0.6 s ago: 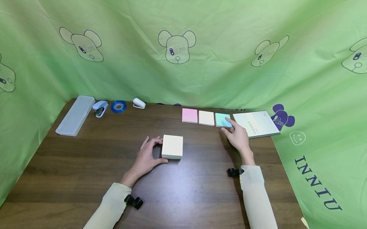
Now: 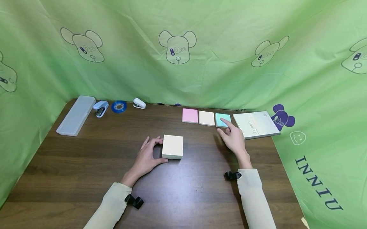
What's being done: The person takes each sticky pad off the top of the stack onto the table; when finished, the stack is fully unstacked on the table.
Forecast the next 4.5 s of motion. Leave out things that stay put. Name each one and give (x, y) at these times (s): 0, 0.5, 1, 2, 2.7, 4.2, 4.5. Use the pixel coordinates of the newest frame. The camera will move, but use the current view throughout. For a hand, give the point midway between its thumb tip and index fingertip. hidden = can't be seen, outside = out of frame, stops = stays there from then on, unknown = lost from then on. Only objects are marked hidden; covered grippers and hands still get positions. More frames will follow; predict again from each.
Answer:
cream sticky pad: (173, 145) (173, 145) (173, 145) (173, 145) (173, 145) (180, 145) (183, 141)
right hand: (222, 124) (216, 124) (210, 125) (188, 138) (181, 147) (186, 149) (189, 144)

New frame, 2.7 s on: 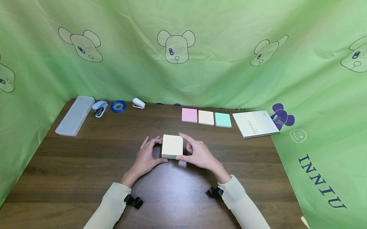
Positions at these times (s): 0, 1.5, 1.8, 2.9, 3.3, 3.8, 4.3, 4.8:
cream sticky pad: (173, 145) (179, 145) (182, 141) (194, 132) (194, 133) (192, 137) (192, 136) (191, 134)
right hand: (180, 146) (186, 148) (189, 144) (200, 135) (200, 136) (199, 138) (200, 138) (197, 135)

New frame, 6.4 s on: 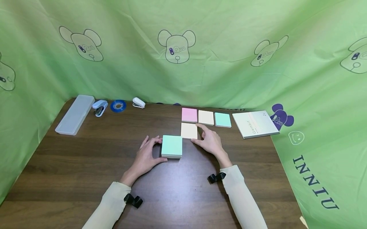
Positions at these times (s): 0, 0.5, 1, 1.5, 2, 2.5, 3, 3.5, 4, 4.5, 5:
teal sticky pad: (172, 145) (172, 145) (172, 145) (172, 145) (172, 145) (172, 145) (174, 145) (174, 146) (176, 146) (177, 146) (180, 145)
right hand: (196, 131) (196, 132) (196, 131) (189, 137) (181, 145) (180, 146) (182, 148) (182, 148) (183, 149) (185, 150) (187, 148)

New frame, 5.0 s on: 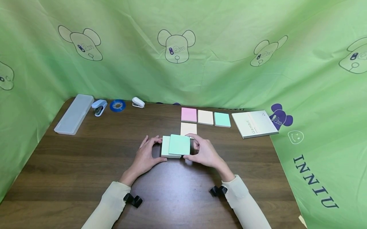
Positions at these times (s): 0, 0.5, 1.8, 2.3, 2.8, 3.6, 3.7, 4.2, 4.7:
teal sticky pad: (179, 144) (185, 142) (203, 135) (208, 136) (207, 137) (207, 134) stops
right hand: (187, 148) (192, 145) (211, 137) (214, 138) (215, 139) (214, 135) stops

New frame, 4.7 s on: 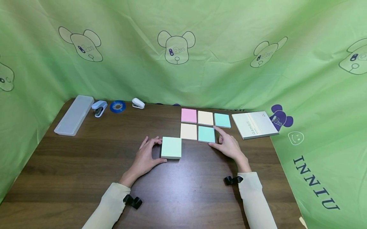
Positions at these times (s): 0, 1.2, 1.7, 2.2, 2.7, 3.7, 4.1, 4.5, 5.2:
pale green sticky pad: (171, 146) (171, 146) (171, 146) (171, 146) (171, 146) (173, 147) (176, 147) (178, 147) (187, 146)
right hand: (214, 135) (208, 134) (200, 137) (190, 143) (181, 149) (179, 149) (182, 149) (184, 150) (193, 149)

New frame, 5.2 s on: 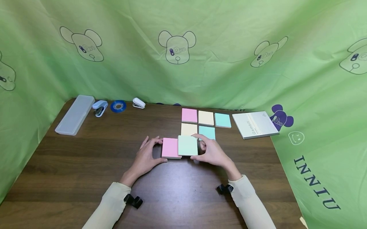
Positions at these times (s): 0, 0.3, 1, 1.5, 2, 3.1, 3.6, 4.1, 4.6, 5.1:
pale green sticky pad: (188, 146) (195, 143) (209, 140) (218, 137) (225, 137) stops
right hand: (194, 148) (201, 145) (215, 143) (224, 140) (230, 139) (234, 140) (233, 139) (233, 138) (228, 137) (214, 138)

